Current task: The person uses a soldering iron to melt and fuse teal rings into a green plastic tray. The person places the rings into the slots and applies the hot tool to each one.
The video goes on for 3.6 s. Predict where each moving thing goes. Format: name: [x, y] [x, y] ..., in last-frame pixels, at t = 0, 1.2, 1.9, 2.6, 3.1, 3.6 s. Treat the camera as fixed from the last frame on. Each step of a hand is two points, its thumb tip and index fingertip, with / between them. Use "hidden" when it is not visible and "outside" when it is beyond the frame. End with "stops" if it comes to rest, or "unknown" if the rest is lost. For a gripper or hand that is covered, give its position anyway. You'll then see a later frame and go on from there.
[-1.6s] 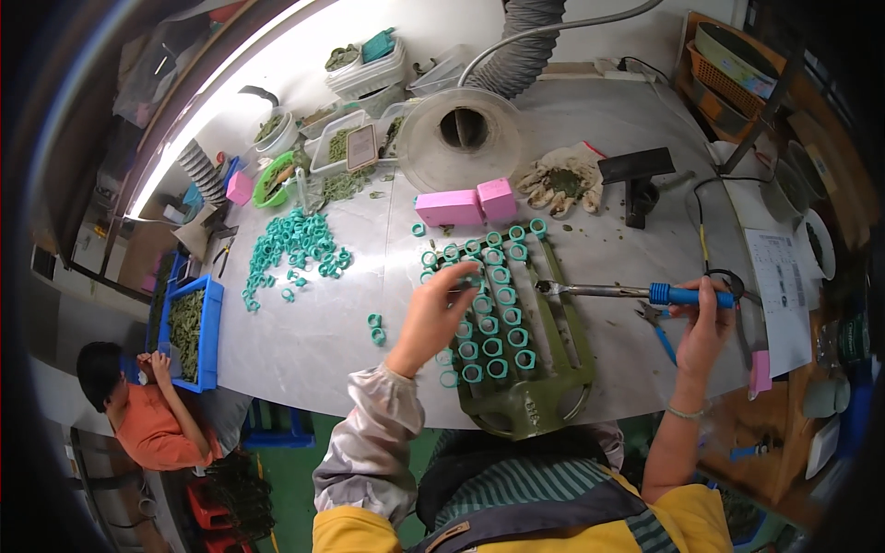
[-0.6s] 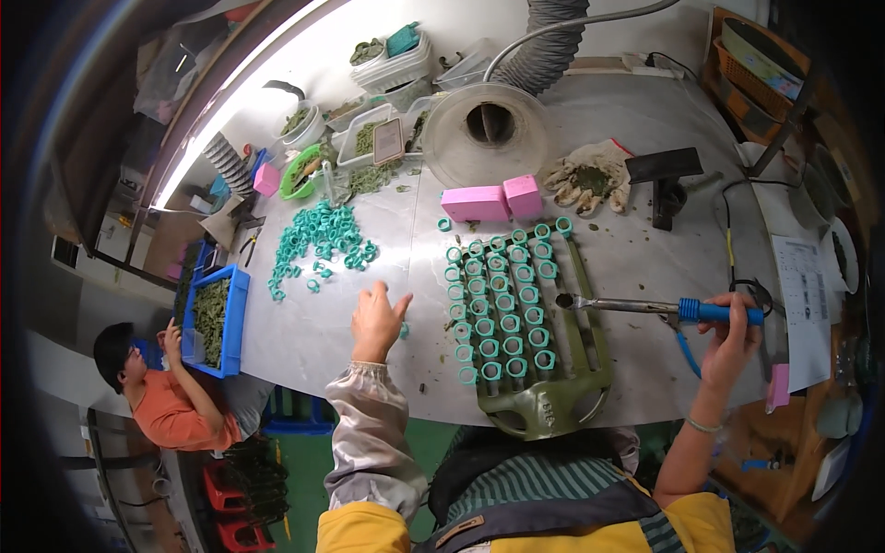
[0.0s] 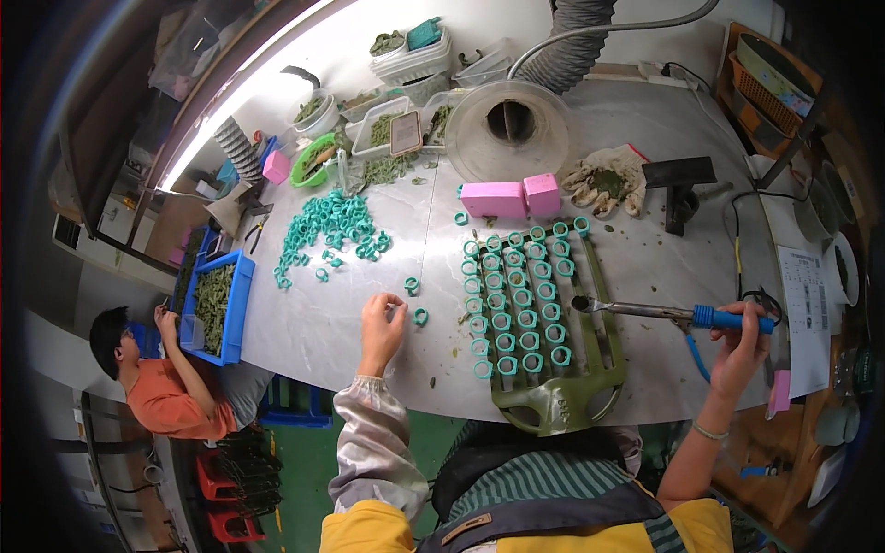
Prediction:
blue-handled soldering iron: [678, 314] [676, 312] [683, 323] [686, 327] [682, 327] [694, 331]
teal ring: [393, 307] [562, 292] [573, 287] stops
teal ring: [412, 286] [412, 286] [435, 264] [477, 298] [580, 311] [584, 308]
left hand: [404, 307]/[395, 299] [558, 306]/[567, 284] [442, 273]/[453, 261] [483, 310]/[486, 286] [573, 323]/[583, 302] [572, 319]/[580, 290]
right hand: [752, 308]/[737, 310] [741, 310]/[728, 309] [751, 316]/[740, 314] [756, 320]/[744, 320] [746, 321]/[733, 322] [762, 328]/[750, 327]

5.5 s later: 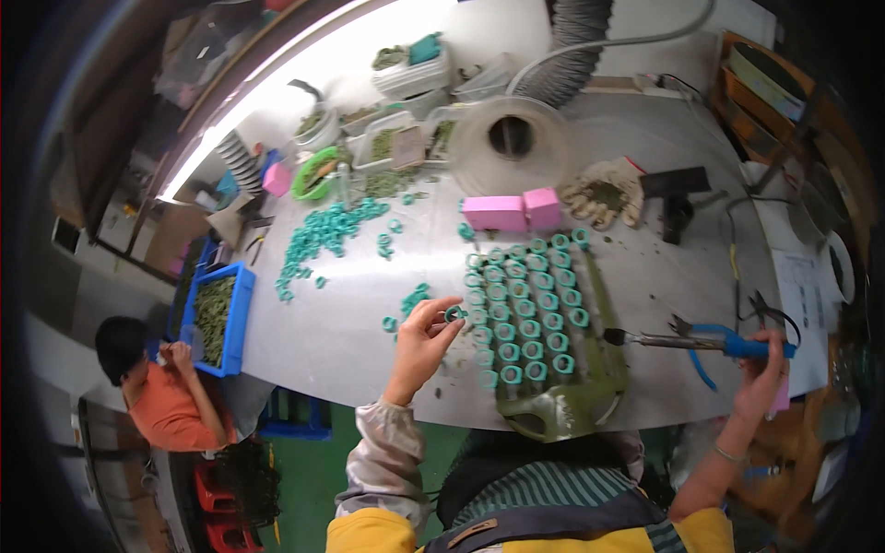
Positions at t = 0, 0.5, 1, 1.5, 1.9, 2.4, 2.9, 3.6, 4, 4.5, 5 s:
blue-handled soldering iron: [702, 343] [684, 350] [697, 354] [697, 359] [698, 365] [685, 357] [711, 350] [708, 327] [709, 321] [687, 300] [663, 283]
teal ring: [455, 314] [579, 342] stops
teal ring: hidden [442, 357] [442, 357] [426, 351] [550, 365] [589, 362] [579, 363] stops
teal ring: hidden hidden hidden hidden hidden hidden hidden [402, 305] [458, 234] [525, 250] [578, 258]
left hand: [460, 324]/[459, 309] [577, 354]/[588, 332] [566, 342]/[569, 315] [428, 358]/[432, 343] [552, 376]/[561, 352] [585, 371]/[598, 352] [577, 432]/[593, 401] [408, 310]/[404, 304] [456, 235]/[456, 235] [526, 262]/[531, 247] [572, 271]/[582, 253]
right hand: [776, 338]/[763, 341] [748, 339]/[737, 336] [763, 342]/[754, 341] [769, 344]/[757, 348] [766, 347]/[756, 346] [744, 341]/[731, 339] [779, 345]/[766, 345] [779, 327]/[765, 329] [780, 322]/[766, 325] [750, 300]/[739, 298] [714, 285]/[701, 286]

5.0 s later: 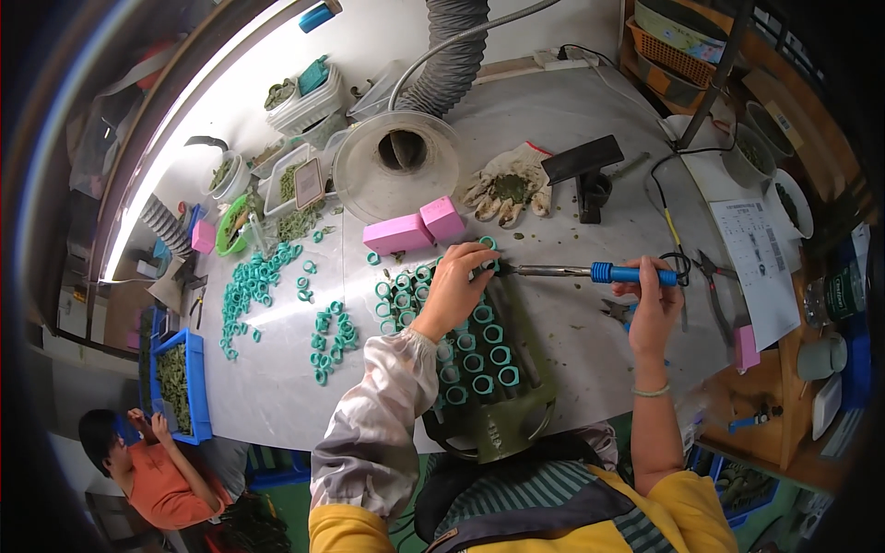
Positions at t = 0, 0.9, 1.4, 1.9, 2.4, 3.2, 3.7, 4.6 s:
blue-handled soldering iron: [588, 272] [613, 295] [619, 291] [601, 290] [627, 304] [628, 311] [616, 311] [639, 327]
teal ring: hidden [334, 312] [414, 296] [501, 286] stops
teal ring: hidden hidden hidden hidden hidden [484, 317] [508, 304] [509, 303]
left hand: [490, 276]/[497, 255] [341, 315]/[336, 313] [420, 305]/[423, 285] [499, 294]/[505, 274] [377, 284]/[382, 276] [488, 325]/[498, 305] [505, 313]/[512, 293] [343, 339]/[334, 327]
right hand: [647, 263]/[632, 266] [692, 279]/[677, 280] [695, 279]/[682, 277] [665, 281]/[651, 282] [701, 289]/[687, 292] [703, 297]/[688, 296] [683, 300]/[671, 300] [706, 311]/[691, 313]

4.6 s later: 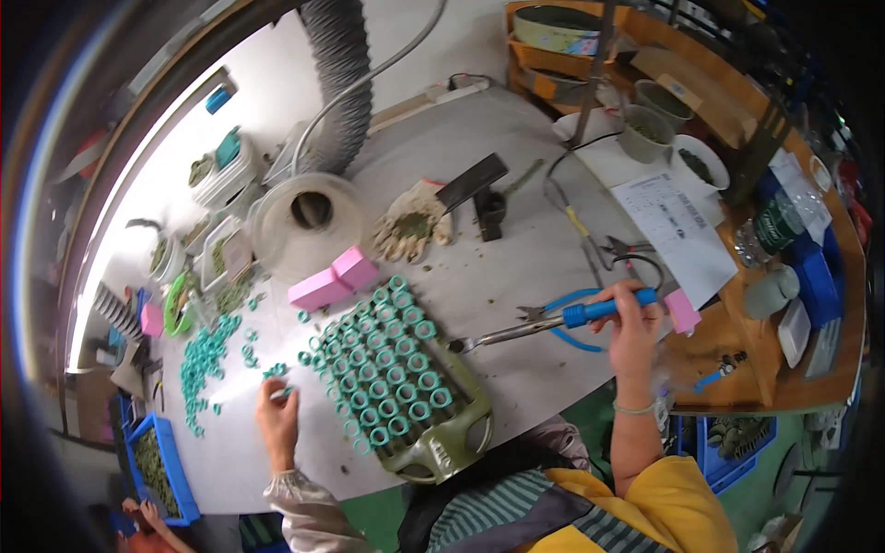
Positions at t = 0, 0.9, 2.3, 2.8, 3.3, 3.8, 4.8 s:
blue-handled soldering iron: [556, 321] [563, 322] [553, 331] [581, 330] [584, 332] [566, 340] [567, 266]
teal ring: [286, 391] [444, 344] stops
teal ring: hidden hidden [294, 451] [294, 451] [318, 415] [467, 382] [465, 376]
left hand: [295, 393]/[284, 383] [446, 352]/[449, 331] [456, 371]/[459, 349] [340, 384]/[334, 377] [330, 418]/[323, 402] [470, 387]/[472, 367] [410, 470]/[402, 442]
right hand: [619, 288]/[605, 294] [633, 286]/[622, 288] [617, 296]/[604, 296] [655, 288]/[643, 295] [658, 290]/[645, 297] [632, 298]/[620, 300] [654, 266]/[633, 265]

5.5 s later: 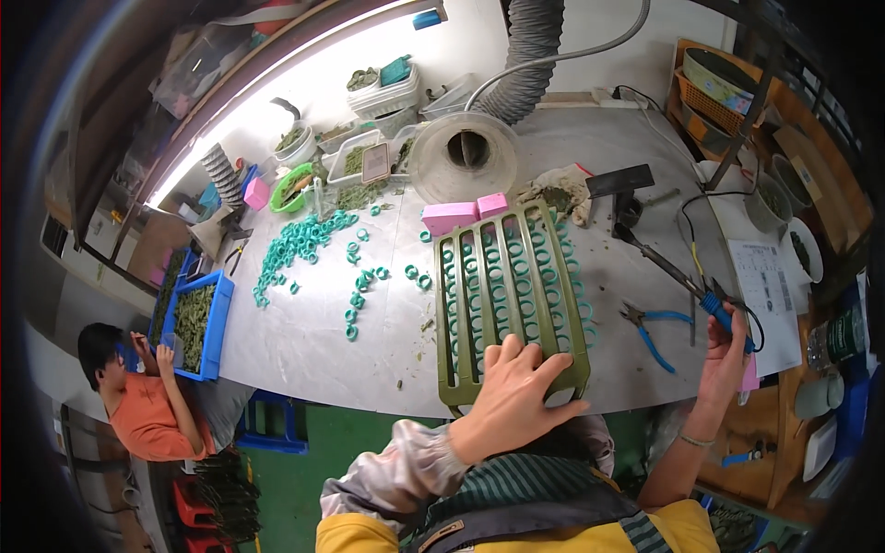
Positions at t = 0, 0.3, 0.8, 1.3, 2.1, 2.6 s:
blue-handled soldering iron: [689, 283] [686, 282] [670, 278] [603, 276] [514, 271] [525, 284]
green slotted plastic tray: [507, 307] [516, 316] stops
teal ring: [411, 272] [411, 272] [406, 268] [419, 288] [435, 255] [433, 253]
left hand: [581, 404]/[568, 360] [592, 381]/[577, 349] [422, 289]/[430, 279] [425, 299]/[421, 291] [444, 266]/[445, 249] [356, 283]/[350, 281]
right hand: [740, 316]/[732, 306] [738, 317]/[729, 307] [726, 305]/[715, 298] [667, 282]/[656, 280] [559, 266]/[548, 268] [579, 271]/[567, 281]

